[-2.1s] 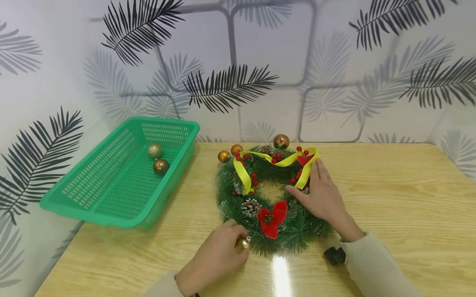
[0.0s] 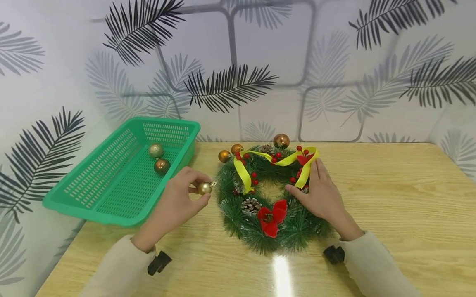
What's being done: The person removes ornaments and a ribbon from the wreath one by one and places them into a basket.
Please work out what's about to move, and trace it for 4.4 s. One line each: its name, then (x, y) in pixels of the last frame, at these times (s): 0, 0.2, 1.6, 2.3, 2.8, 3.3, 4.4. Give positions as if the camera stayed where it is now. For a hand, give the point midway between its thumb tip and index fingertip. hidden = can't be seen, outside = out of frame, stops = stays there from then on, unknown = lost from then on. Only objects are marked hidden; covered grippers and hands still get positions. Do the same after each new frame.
small pale gold ball ornament: (205, 189) (193, 180) (139, 145) (127, 144) (132, 151) (135, 153) (135, 189)
left hand: (213, 187) (203, 178) (151, 145) (143, 144) (147, 151) (149, 153) (153, 144)

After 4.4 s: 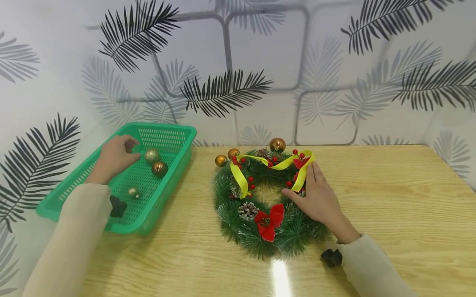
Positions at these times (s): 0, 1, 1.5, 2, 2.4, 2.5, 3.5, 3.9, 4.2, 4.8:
shiny orange ball ornament: (221, 161) (221, 161) (221, 161) (221, 161) (221, 161) (221, 161) (216, 156) (215, 153) (212, 149) (200, 143)
left hand: (149, 149) (194, 132) (212, 144) (218, 149) (224, 154) (224, 155) (224, 158) (221, 153) (219, 150) (209, 145)

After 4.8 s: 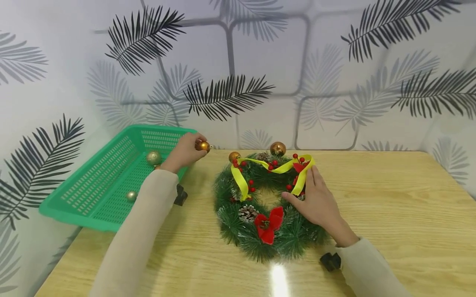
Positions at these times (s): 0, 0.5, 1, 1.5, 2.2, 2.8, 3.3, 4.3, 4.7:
shiny orange ball ornament: (202, 145) (189, 142) (178, 138) (159, 141) (152, 157) (154, 159) hidden hidden hidden
left hand: (210, 147) (198, 142) (188, 139) (172, 143) (165, 158) (165, 158) (167, 157) (191, 135) (206, 136)

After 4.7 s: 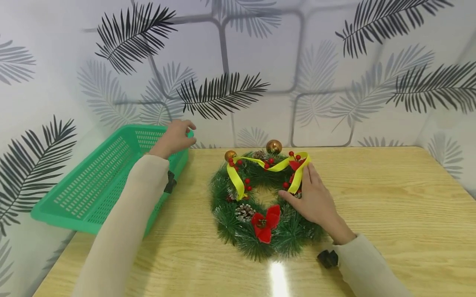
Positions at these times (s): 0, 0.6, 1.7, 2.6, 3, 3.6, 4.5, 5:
glittery orange ball ornament: (231, 156) (231, 156) (230, 155) (228, 153) (227, 149) (229, 144) (222, 136) (211, 134)
left hand: (201, 135) (222, 143) (234, 156) (234, 153) (232, 150) (235, 145) (229, 137) (218, 136)

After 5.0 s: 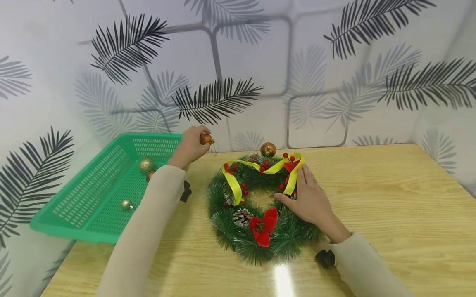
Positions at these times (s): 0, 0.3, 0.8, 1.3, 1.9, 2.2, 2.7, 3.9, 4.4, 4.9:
glittery orange ball ornament: (206, 139) (192, 138) (172, 138) (154, 138) (138, 144) (135, 149) (135, 160) (145, 198) stops
left hand: (213, 140) (201, 139) (185, 139) (170, 138) (155, 144) (151, 148) (153, 159) (153, 160) (156, 155) (165, 145)

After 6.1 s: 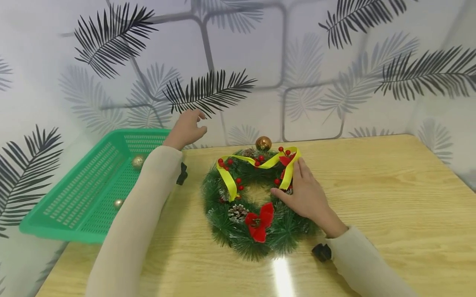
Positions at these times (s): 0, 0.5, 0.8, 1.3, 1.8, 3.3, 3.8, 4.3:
large shiny copper ball ornament: (263, 144) (263, 144) (263, 144) (263, 144) (264, 141) (236, 126) (203, 127) (171, 130)
left hand: (209, 125) (236, 124) (253, 127) (269, 135) (267, 138) (239, 128) (209, 129) (180, 132)

